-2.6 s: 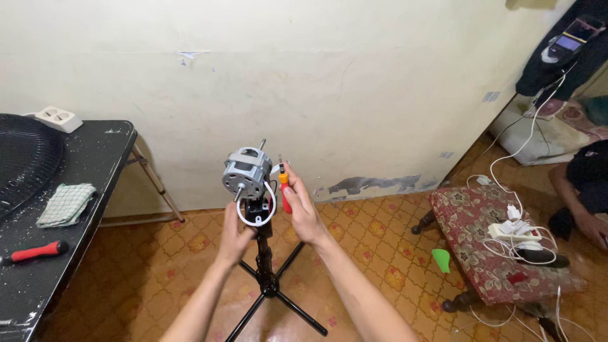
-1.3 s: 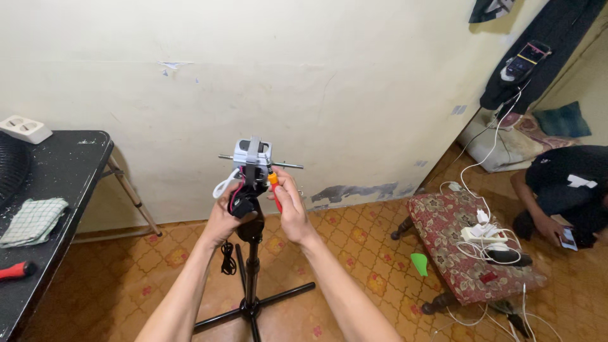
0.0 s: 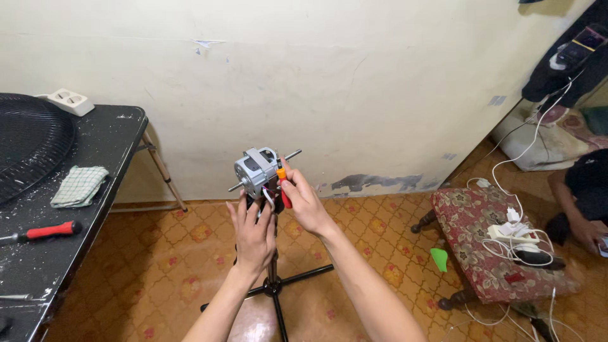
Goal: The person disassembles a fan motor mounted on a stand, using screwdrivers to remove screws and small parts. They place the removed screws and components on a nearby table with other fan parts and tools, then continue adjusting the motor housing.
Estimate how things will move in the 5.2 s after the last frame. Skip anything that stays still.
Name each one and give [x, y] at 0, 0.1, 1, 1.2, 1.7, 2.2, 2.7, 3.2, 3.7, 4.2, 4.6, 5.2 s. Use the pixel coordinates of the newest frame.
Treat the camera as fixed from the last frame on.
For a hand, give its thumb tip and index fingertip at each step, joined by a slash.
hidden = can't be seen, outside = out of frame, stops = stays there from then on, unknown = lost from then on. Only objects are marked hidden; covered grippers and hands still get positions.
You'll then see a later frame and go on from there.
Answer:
small red and orange screwdriver: [283, 181] [282, 180] [270, 195] [259, 193] [233, 161] [267, 128] [271, 129] [272, 128] [269, 129] [259, 124] [211, 171] [226, 190]
silver fan motor on black stand: [258, 172] [259, 169] [272, 161] [271, 160] [276, 167] [274, 161] [276, 161] [275, 161] [272, 160] [269, 160] [264, 160] [264, 153]
left hand: [272, 220]/[272, 199] [273, 212]/[277, 197] [280, 216]/[278, 200] [267, 203]/[270, 196] [270, 179]/[251, 165] [283, 170]/[263, 144] [283, 167]/[267, 143] [285, 167]/[269, 138] [281, 163]/[266, 137] [250, 135]/[259, 130] [209, 184]/[210, 172] [222, 197]/[223, 185]
right hand: [285, 180]/[280, 183] [286, 180]/[282, 184] [272, 200]/[270, 194] [292, 187]/[287, 187] [268, 212]/[259, 197] [278, 220]/[272, 209] [284, 204]/[288, 196] [254, 214]/[247, 200] [278, 200]/[273, 184] [280, 190]/[281, 186] [280, 186]/[274, 185] [275, 177]/[271, 175]

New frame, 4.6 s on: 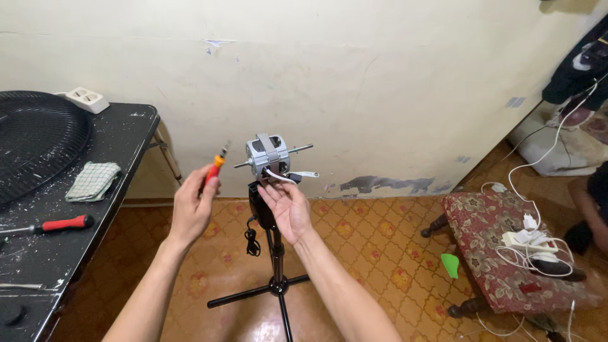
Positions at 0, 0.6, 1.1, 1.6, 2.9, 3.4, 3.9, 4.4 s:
small red and orange screwdriver: [216, 167] [231, 186] [244, 184] [247, 184] [251, 190] [253, 194] [253, 185] [251, 188]
left hand: [213, 180]/[215, 167] [227, 193]/[227, 181] [239, 191]/[240, 179] [241, 192]/[244, 181] [247, 198]/[242, 185] [247, 203]/[241, 191] [249, 194]/[246, 183] [249, 194]/[243, 186]
right hand: [284, 182]/[278, 181] [279, 174]/[275, 171] [289, 175]/[285, 173] [290, 176]/[285, 174] [295, 180]/[286, 179] [296, 178]/[283, 180] [293, 177]/[290, 178] [290, 177]/[289, 180]

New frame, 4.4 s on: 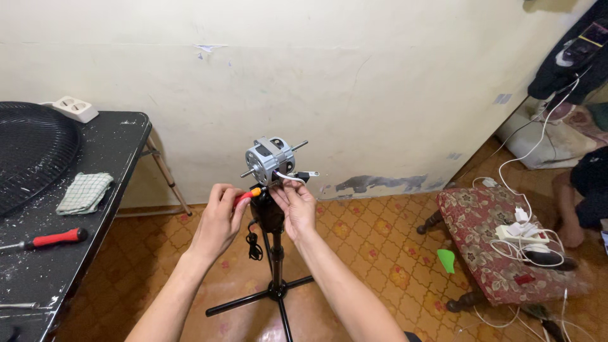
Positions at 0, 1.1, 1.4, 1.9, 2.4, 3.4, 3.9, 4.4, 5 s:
small red and orange screwdriver: [250, 195] [242, 191] [244, 189] [246, 195] [248, 197] [250, 197] [253, 197] [242, 212] [247, 200]
left hand: [247, 201]/[242, 193] [240, 192]/[236, 185] [241, 191]/[237, 187] [244, 198]/[240, 191] [248, 200]/[245, 192] [252, 202]/[247, 197] [254, 199]/[251, 198] [264, 208]/[250, 198] [263, 188]/[265, 189]

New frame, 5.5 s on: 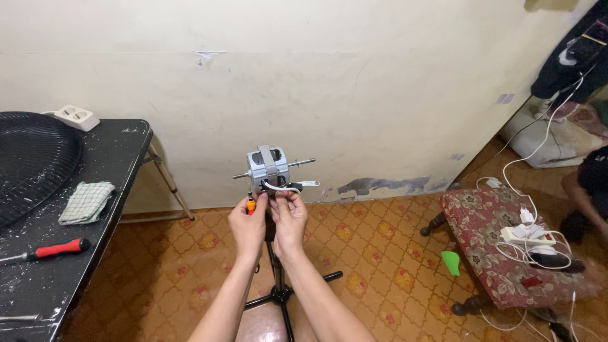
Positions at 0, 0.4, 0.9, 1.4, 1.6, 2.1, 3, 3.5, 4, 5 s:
small red and orange screwdriver: [251, 206] [248, 208] [254, 207] [251, 204] [251, 204] [246, 217] [230, 234] [247, 235] [268, 238] [208, 204]
silver fan motor on black stand: [268, 168] [270, 169] [271, 169] [271, 169] [271, 168] [274, 175] [266, 180] [269, 188] stops
long silver screw: hidden hidden hidden hidden hidden [271, 207] [260, 221] [272, 242] [281, 255] [281, 237]
small silver flange nut: hidden hidden hidden hidden hidden hidden hidden [286, 255] [286, 256] [291, 240]
left hand: [263, 194]/[265, 199] [264, 197]/[265, 196] [266, 196]/[268, 201] [267, 195]/[267, 205] [267, 194]/[268, 204] [263, 208]/[266, 210] [251, 223]/[252, 220] [259, 244]/[262, 232] [281, 248]/[272, 240] [197, 187]/[212, 189]
right hand: [282, 194]/[281, 194] [283, 194]/[282, 196] [284, 194]/[284, 195] [285, 194]/[284, 194] [285, 194]/[283, 195] [287, 203]/[286, 202] [280, 231]/[277, 207] [300, 219]/[271, 211] [301, 216]/[261, 207] [317, 186]/[252, 172]

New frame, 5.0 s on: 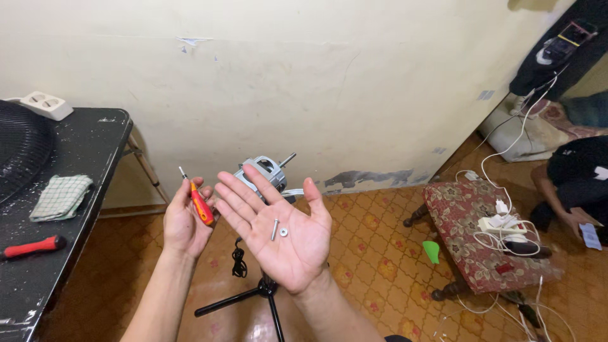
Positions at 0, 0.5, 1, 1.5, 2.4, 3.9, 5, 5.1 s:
small red and orange screwdriver: [197, 198] [206, 193] [215, 228] [206, 231] [14, 260] [2, 279] stops
long silver screw: [275, 229] [275, 243] [253, 215] [222, 224] [163, 241] [111, 284] outside outside
small silver flange nut: [284, 232] [286, 244] [258, 220] [227, 227] [168, 241] [112, 286] hidden hidden
left hand: [183, 180]/[200, 182] [197, 183]/[212, 184] [238, 227]/[239, 203] [224, 233]/[222, 215] [4, 257]/[9, 248] [76, 293]/[69, 269] outside outside
right hand: [310, 178]/[244, 164] [309, 183]/[239, 169] [278, 174]/[236, 160] [238, 179]/[202, 181] [172, 195]/[139, 200] [120, 232]/[73, 243] [35, 334]/[25, 336] outside

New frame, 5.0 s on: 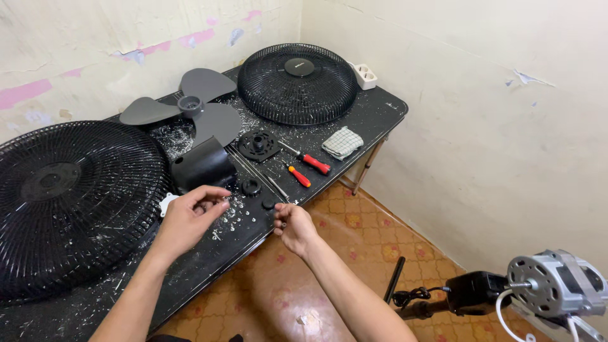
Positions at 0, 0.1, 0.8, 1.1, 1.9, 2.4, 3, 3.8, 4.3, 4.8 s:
long silver screw: [228, 211] [217, 209] hidden hidden [193, 233] stops
left hand: [226, 206]/[228, 197] [214, 211]/[216, 202] [185, 236]/[191, 229] [185, 236]/[191, 227] [199, 239]/[193, 227] [193, 237]/[191, 223] [198, 237]/[192, 224] stops
right hand: [282, 213]/[278, 209] [276, 222]/[272, 210] [213, 261]/[182, 238] [211, 257]/[181, 231] [216, 249]/[211, 245] [200, 233]/[202, 227] [210, 218]/[207, 215] [205, 225]/[207, 223] [207, 227]/[206, 225] [219, 210]/[212, 208]

